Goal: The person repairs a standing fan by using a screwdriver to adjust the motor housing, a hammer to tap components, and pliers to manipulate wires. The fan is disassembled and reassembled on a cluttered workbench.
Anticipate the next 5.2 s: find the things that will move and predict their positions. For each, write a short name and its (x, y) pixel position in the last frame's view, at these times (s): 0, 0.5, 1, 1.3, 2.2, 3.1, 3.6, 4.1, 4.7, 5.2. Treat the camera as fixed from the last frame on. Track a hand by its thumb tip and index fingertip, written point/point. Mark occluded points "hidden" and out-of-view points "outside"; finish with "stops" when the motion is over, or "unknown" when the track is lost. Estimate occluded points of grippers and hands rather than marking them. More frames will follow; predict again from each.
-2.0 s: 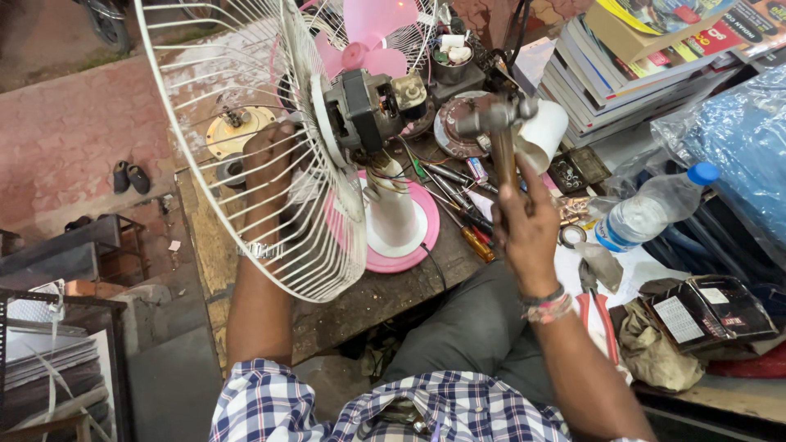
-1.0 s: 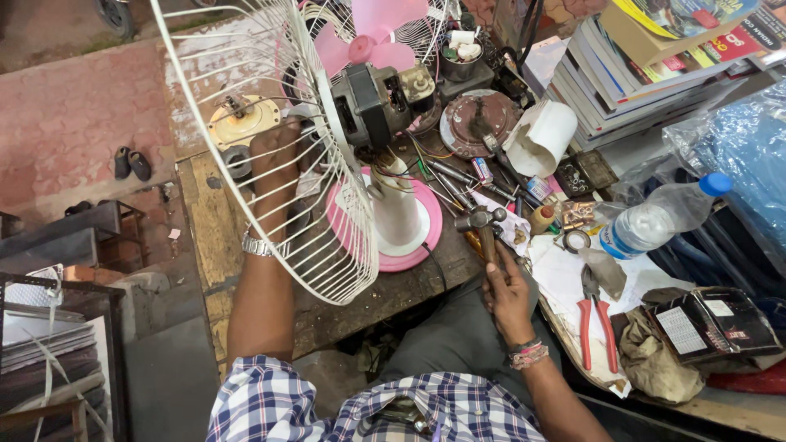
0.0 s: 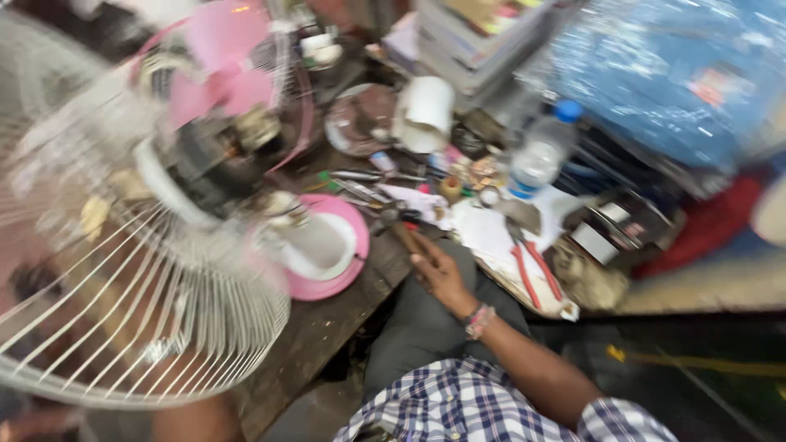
ball-peen hammer with wooden handle: (403, 235) (474, 250) (554, 240) (555, 237) (525, 252) stops
pink and white fan with wire guard and exposed motor: (209, 215) (212, 213) (230, 213) (227, 216) (217, 216) (219, 206) (213, 213) (214, 204) (217, 211) (239, 199)
left hand: (230, 214)/(229, 225) (278, 242)/(257, 243) (274, 268)/(236, 260) (266, 250)/(207, 244) (78, 322)/(8, 340) (227, 249)/(217, 238) (203, 299)/(191, 284) (179, 296)/(173, 287) (158, 294)/(152, 294) (266, 273)/(241, 258)
right hand: (415, 258)/(414, 234) (482, 272)/(487, 244) (561, 263)/(557, 243) (546, 258)/(551, 236) (369, 318)/(363, 308) (370, 314)/(366, 306) stops

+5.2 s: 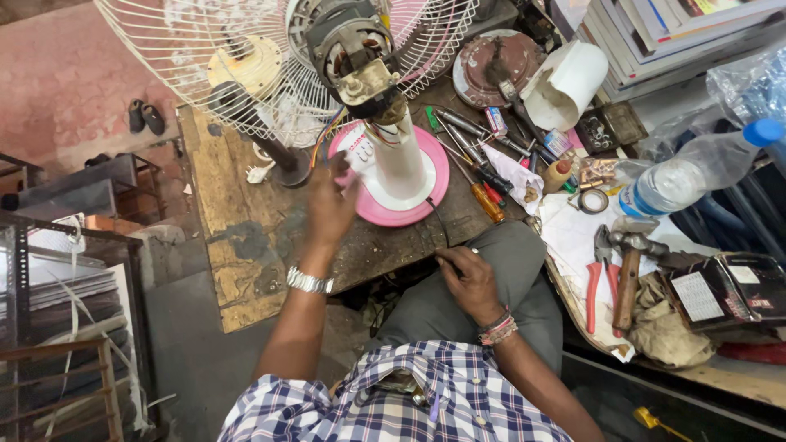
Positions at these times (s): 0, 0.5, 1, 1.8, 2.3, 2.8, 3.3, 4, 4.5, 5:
pink and white fan with wire guard and exposed motor: (366, 92) (381, 87) (394, 93) (388, 90) stops
left hand: (360, 176)/(343, 152) (428, 167)/(391, 133) (349, 135)/(360, 124) (387, 152)/(381, 125) (408, 156)/(403, 122) (358, 149)/(357, 126) (323, 152)/(319, 132) (374, 165)/(373, 143) (393, 162)/(396, 139) (401, 118)/(405, 126)

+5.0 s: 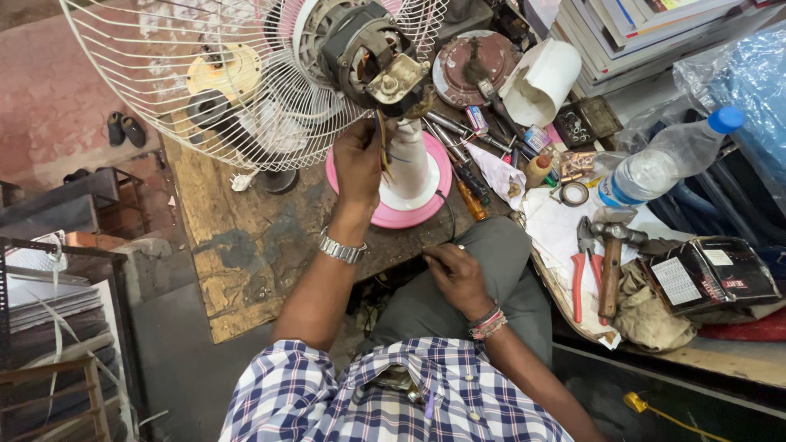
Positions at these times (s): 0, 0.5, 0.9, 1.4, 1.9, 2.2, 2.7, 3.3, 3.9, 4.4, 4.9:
pink and white fan with wire guard and exposed motor: (368, 96) (366, 100) (365, 98) (372, 101) (358, 92) (354, 95) (353, 97) (358, 100) (353, 101) (367, 99) (369, 102)
left hand: (386, 122)/(391, 129) (336, 139)/(333, 123) (327, 163)/(329, 150) (383, 165)/(369, 131) (249, 146)/(138, 176) (233, 151)/(144, 141) (223, 156)/(140, 136) (373, 231)/(320, 184) (363, 224)/(300, 175) (297, 148)/(272, 117) (333, 89)/(323, 61)
right hand: (429, 260)/(426, 249) (427, 260)/(426, 250) (427, 260)/(426, 250) (428, 260)/(426, 248) (428, 259)/(427, 249) (427, 259)/(426, 249) (426, 260)/(425, 250) (424, 261)/(423, 250) (423, 262)/(420, 252) (414, 259)/(439, 217) (384, 220)/(432, 155)

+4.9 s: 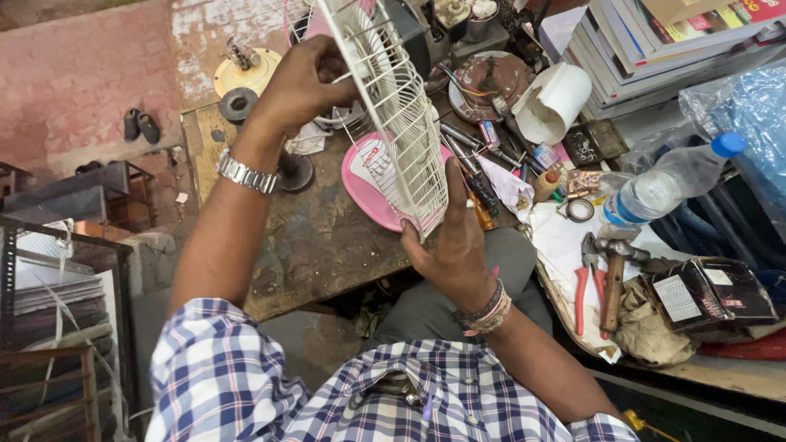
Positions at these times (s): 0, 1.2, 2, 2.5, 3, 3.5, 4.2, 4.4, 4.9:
left hand: (362, 91)/(355, 63) (363, 61)/(366, 59) (368, 90)/(364, 63) (359, 81)/(353, 56) (366, 89)/(339, 49) (365, 101)/(342, 62) (361, 92)/(339, 58) (342, 55)/(346, 44) (350, 58)/(360, 81)
right hand: (404, 219)/(459, 158) (405, 227)/(441, 148) (386, 236)/(435, 145) (400, 236)/(437, 147) (404, 240)/(437, 147) (383, 235)/(446, 152) (376, 255)/(432, 160) (421, 229)/(462, 119) (383, 67)/(372, 6)

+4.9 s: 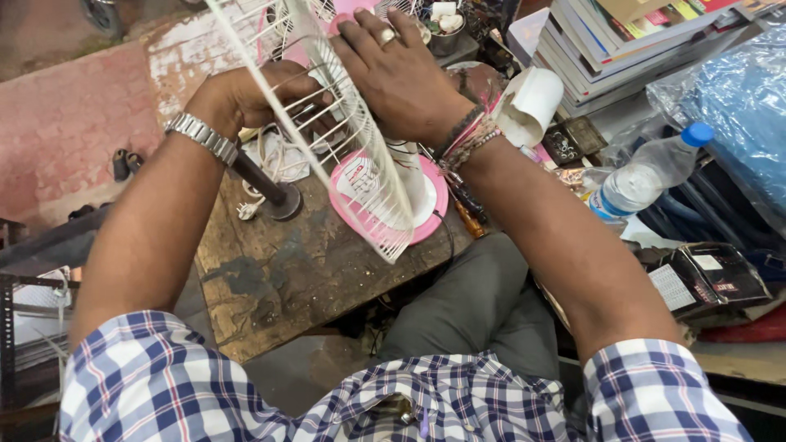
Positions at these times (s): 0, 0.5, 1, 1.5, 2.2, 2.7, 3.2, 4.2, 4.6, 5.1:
pink and white fan with wire guard and exposed motor: (366, 129) (363, 123) (362, 120) (354, 114) (350, 114) (347, 113) (370, 119) (370, 120) (365, 116) (370, 119)
left hand: (321, 83)/(333, 104) (325, 82)/(332, 102) (328, 78)/(335, 94) (329, 79)/(342, 98) (335, 90)/(336, 85) (341, 106)/(328, 78) (337, 107)/(315, 71) (394, 256)/(392, 234) (306, 238)/(299, 220) (300, 225)/(284, 215)
right hand: (353, 91)/(337, 34) (345, 88)/(338, 30) outside outside outside unknown

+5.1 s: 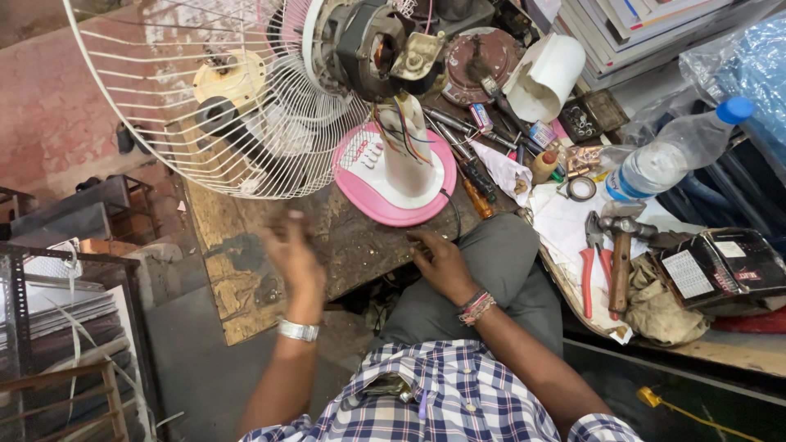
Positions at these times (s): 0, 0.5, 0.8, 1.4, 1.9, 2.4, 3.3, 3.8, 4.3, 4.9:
pink and white fan with wire guard and exposed motor: (368, 101) (366, 98) (367, 98) (372, 99) (371, 88) (368, 93) (365, 93) (365, 92) (366, 93) (358, 86)
left hand: (299, 213)/(283, 203) (383, 139)/(363, 116) (370, 132)/(356, 109) (374, 147)/(384, 125) (383, 140)/(385, 119) (369, 136)/(363, 108) (409, 132)/(405, 121) (400, 140)/(407, 134) (399, 146)/(406, 138) (403, 143)/(413, 132)
right hand: (412, 250)/(411, 235) (415, 251)/(412, 237) (407, 245)/(404, 231) (453, 150)/(463, 118) (406, 125)/(413, 116) (436, 98)/(437, 86) (434, 142)/(431, 146) (440, 154)/(435, 162) (442, 157)/(443, 157) (430, 158)/(428, 161)

